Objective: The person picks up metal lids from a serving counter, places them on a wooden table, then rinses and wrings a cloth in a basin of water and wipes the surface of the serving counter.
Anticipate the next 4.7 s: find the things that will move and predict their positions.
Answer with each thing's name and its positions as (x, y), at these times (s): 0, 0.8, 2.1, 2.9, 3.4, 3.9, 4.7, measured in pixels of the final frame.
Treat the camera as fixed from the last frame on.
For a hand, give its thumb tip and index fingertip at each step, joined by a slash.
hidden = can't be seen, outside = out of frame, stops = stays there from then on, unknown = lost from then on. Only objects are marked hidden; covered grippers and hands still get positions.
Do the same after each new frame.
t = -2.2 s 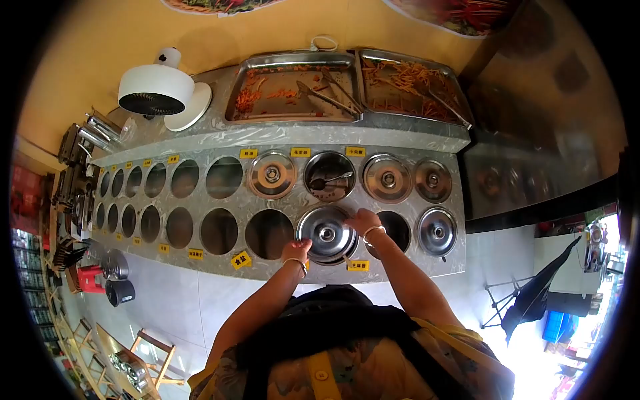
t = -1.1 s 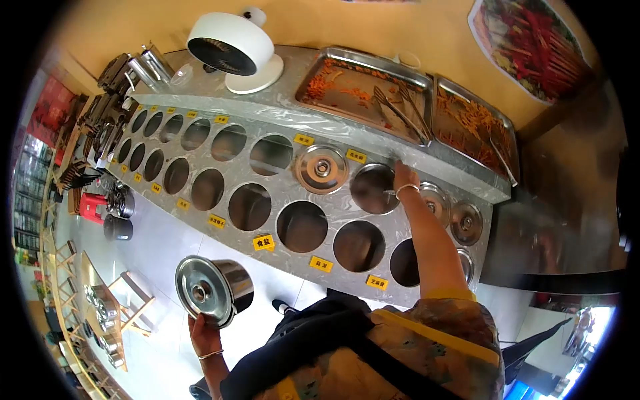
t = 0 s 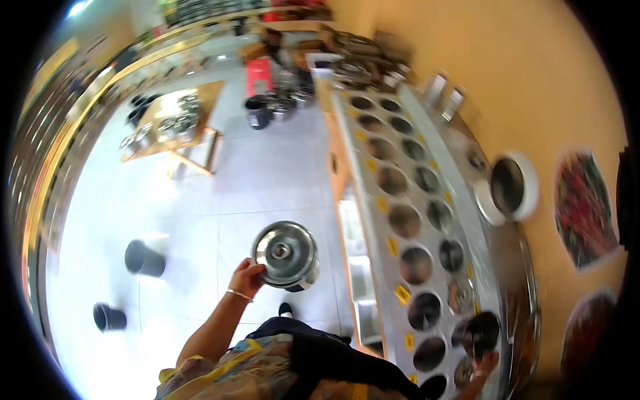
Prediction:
steel pot with lid: (284, 254) (154, 199) (154, 111) (157, 108) hidden hidden hidden
open steel pot with ladle: (479, 334) (253, 135) (208, 80) (204, 85) hidden hidden hidden
left hand: (259, 266)/(254, 264) (149, 216)/(146, 217) (150, 117)/(149, 117) (164, 111)/(164, 112) (234, 119)/(235, 118) (322, 232)/(327, 233) outside
right hand: (489, 347)/(489, 350) (270, 132)/(275, 131) (214, 79)/(216, 78) (247, 142)/(249, 144) (238, 247)/(241, 250) (264, 359)/(265, 360) outside

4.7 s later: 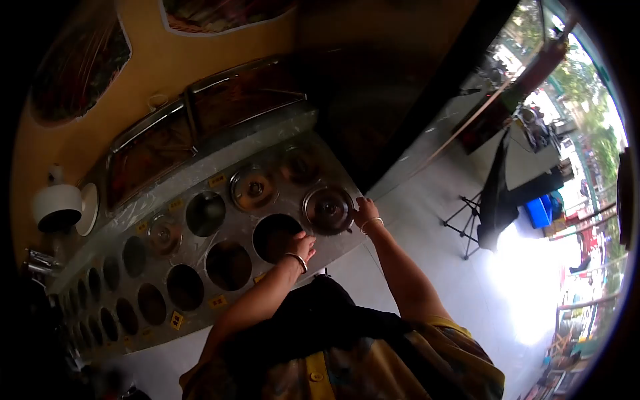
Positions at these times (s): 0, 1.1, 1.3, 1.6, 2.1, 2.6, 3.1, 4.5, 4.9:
steel pot with lid: (328, 209) (297, 206) (247, 248) (217, 308) (211, 323) (210, 314) (208, 320) outside outside
steel pot with lid: (254, 188) (254, 188) (254, 188) (254, 188) (254, 188) (249, 186) (239, 182) (141, 375) outside
left hand: (315, 239)/(309, 233) (277, 231)/(272, 228) (237, 278)/(230, 272) (220, 334)/(213, 332) (223, 352)/(213, 347) (221, 343)/(211, 338) (221, 349)/(212, 345) outside outside
right hand: (351, 208)/(357, 202) (328, 197)/(334, 195) (280, 225)/(283, 222) (260, 177)/(257, 163) (256, 168)/(257, 161) (254, 167)/(255, 162) (247, 160)/(249, 159) (126, 348)/(130, 346) (120, 397)/(118, 394)

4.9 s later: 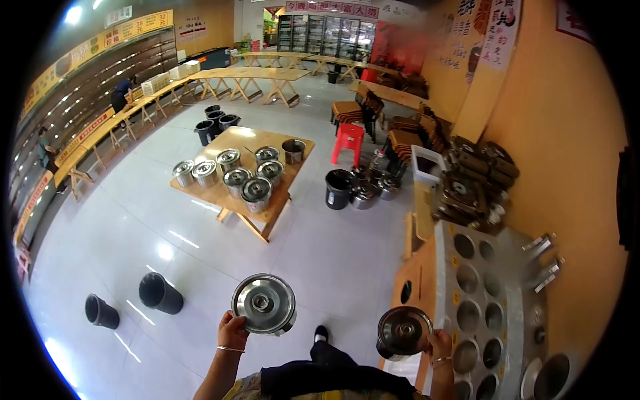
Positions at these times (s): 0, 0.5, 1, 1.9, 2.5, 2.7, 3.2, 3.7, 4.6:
steel pot with lid: (264, 304) (260, 163) (266, 112) (260, 143) hidden hidden hidden hidden hidden
steel pot with lid: (404, 332) (364, 174) (326, 126) (287, 137) hidden hidden hidden hidden hidden
left hand: (242, 318)/(236, 317) (247, 173)/(245, 170) (260, 117)/(257, 117) (258, 147)/(255, 150) (272, 135)/(270, 136) (274, 174)/(274, 176) (319, 373)/(313, 375) outside unknown
right hand: (429, 335)/(432, 335) (380, 173)/(382, 174) (336, 121)/(338, 121) (296, 131)/(297, 132) (283, 166)/(285, 166) (251, 204)/(253, 203) (209, 311)/(209, 310) outside unknown

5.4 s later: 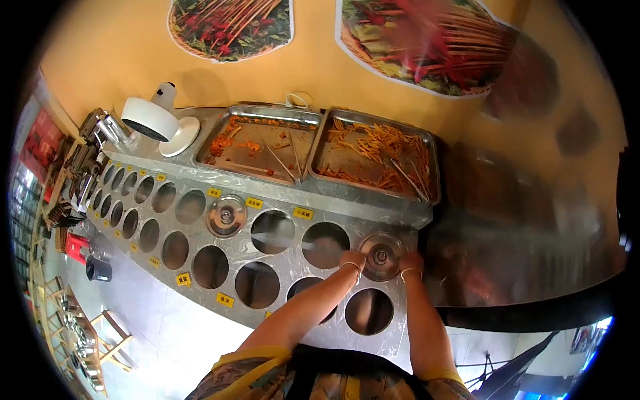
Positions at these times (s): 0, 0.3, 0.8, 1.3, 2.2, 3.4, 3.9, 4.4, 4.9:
round steel lid: (381, 257) (381, 256) (382, 254) (368, 245) (382, 256) (410, 285) (371, 270) (407, 189) (415, 179)
left hand: (361, 257)/(359, 258) (364, 253)/(359, 253) (369, 248)/(361, 252) (344, 252)/(343, 248) (364, 262)/(359, 257) (295, 321)/(295, 319) (254, 323)/(255, 320) (237, 351)/(238, 348) (242, 359)/(243, 356)
right hand: (399, 258)/(406, 256) (398, 256)/(407, 255) (403, 263)/(409, 262) (400, 244)/(401, 246) (397, 263)/(401, 261) (446, 293)/(449, 293) (398, 278)/(399, 279) (416, 199)/(416, 199) (422, 190)/(420, 190)

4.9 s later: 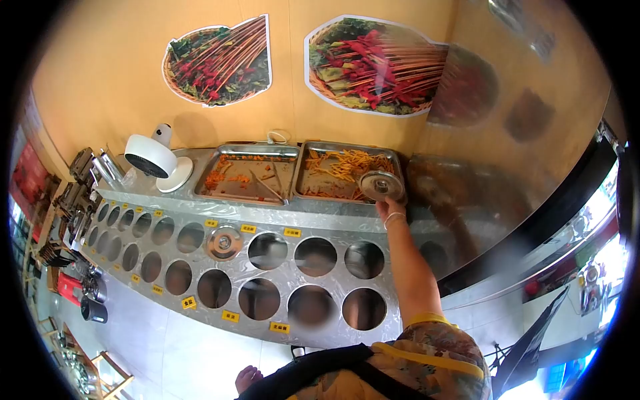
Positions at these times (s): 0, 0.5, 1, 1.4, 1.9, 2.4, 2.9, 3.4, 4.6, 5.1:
left hand: (253, 370)/(253, 368) (263, 388)/(262, 385) (204, 393)/(209, 391) unknown
right hand: (388, 194)/(387, 195) (381, 220)/(376, 220) (255, 327)/(256, 330) (134, 367)/(139, 372) (83, 380)/(82, 379) (70, 348)/(70, 347) (85, 327)/(87, 325) (65, 288)/(66, 286) (74, 233)/(78, 232) (62, 228)/(63, 228)

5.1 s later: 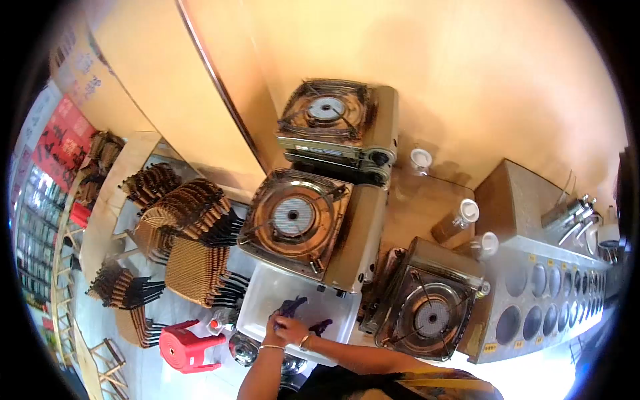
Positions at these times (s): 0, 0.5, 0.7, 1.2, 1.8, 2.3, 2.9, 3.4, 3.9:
dark purple cloth: (296, 313) (301, 309) (290, 312) (298, 303) (286, 313) (299, 303) (288, 306) (276, 311) (283, 307)
left hand: (280, 314)/(289, 311) (299, 312)/(306, 309) (293, 306)/(301, 303) (281, 307)/(292, 304) (283, 307)/(293, 303) (274, 306)/(281, 300) (274, 311)/(280, 308) (277, 306)/(286, 300) (281, 307)/(278, 300)
right hand: (278, 329)/(277, 325) (282, 315)/(286, 315) (290, 310)/(295, 309) (304, 306)/(305, 297) (282, 311)/(287, 312) (320, 296)/(327, 296) (274, 318)/(275, 309) (276, 304)/(283, 304) (296, 312)/(302, 305)

